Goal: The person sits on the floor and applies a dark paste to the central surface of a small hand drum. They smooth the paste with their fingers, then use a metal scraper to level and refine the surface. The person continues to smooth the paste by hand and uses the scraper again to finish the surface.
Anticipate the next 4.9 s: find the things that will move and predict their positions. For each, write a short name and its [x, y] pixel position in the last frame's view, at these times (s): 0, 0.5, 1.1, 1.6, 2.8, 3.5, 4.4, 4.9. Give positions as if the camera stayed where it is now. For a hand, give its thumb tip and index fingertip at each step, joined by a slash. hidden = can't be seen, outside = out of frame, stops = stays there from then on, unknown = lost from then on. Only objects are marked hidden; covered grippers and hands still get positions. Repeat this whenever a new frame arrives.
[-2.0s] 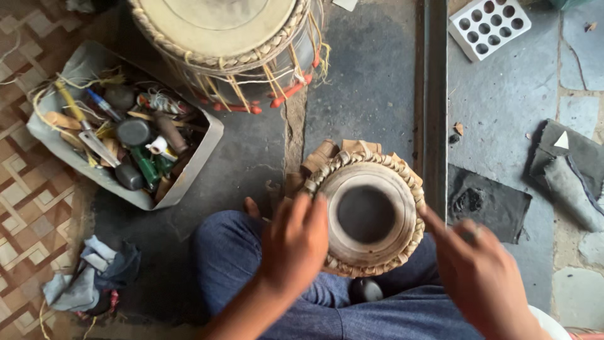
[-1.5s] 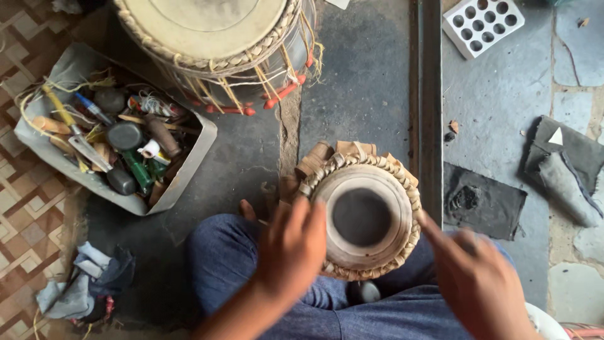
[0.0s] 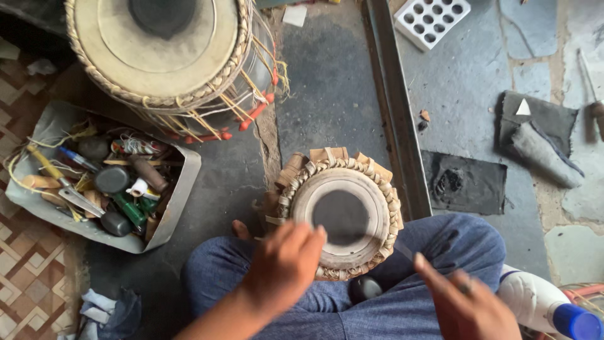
long thin metal scraper: [377, 242] [374, 249] [385, 244] [387, 234] [375, 218] [444, 182] [477, 204] [418, 185]
left hand: [317, 234]/[318, 229] [319, 237]/[316, 238] [322, 237]/[321, 234] [321, 234]/[320, 227] [322, 217]/[321, 222] [367, 265]/[363, 264] [393, 267]/[385, 270] [368, 254]/[362, 254]
right hand: [447, 288]/[423, 256] [443, 285]/[429, 258] [454, 294]/[430, 259] [456, 291]/[438, 263] [444, 251]/[421, 222] [381, 262]/[372, 256] [468, 212]/[471, 212] [471, 174]/[465, 171]

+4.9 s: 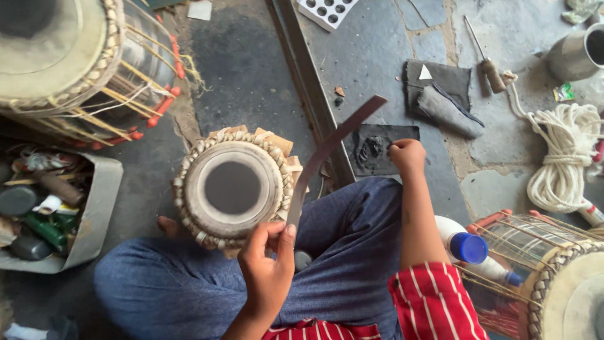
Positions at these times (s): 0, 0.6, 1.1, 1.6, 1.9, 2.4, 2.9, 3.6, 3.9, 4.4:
long thin metal scraper: [324, 151] [379, 184] [390, 125] [379, 146] stops
black cloth holding dark paste: [385, 149] [380, 152] [360, 146] stops
left hand: [293, 226]/[288, 227] [330, 245]/[324, 246] [365, 174]/[360, 178] [423, 227]/[408, 206] [388, 284]/[381, 253] [182, 274]/[209, 250] [142, 295]/[167, 253] [180, 195]/[185, 184] [246, 143]/[249, 135] [268, 150]/[276, 132]
right hand: [390, 140]/[386, 138] [398, 133]/[423, 111] [382, 154]/[383, 141] [386, 204]/[391, 191] [337, 204]/[337, 194] [312, 228]/[331, 192] [268, 269]/[281, 211] [272, 238]/[263, 204] [297, 205]/[325, 170] [252, 268]/[266, 204]

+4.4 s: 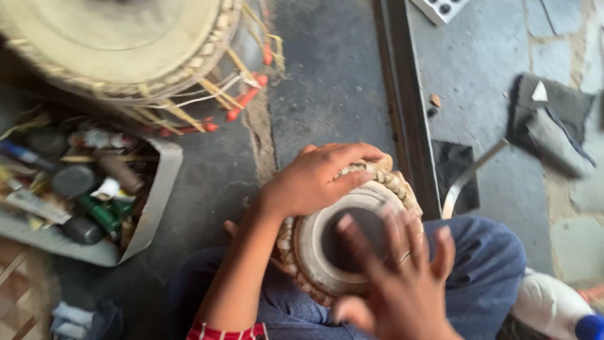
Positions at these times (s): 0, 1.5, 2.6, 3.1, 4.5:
small hand drum with black center: [351, 236] [353, 236] [353, 235] [352, 235] [352, 215]
left hand: [370, 174]/[377, 150] [370, 176]/[376, 153] [366, 175]/[371, 153] [364, 173]/[371, 152] [418, 197]/[432, 146]
right hand: [338, 312]/[355, 235] [365, 280]/[360, 250] [349, 278]/[353, 246] [329, 291]/[354, 233] [394, 117]/[356, 117]

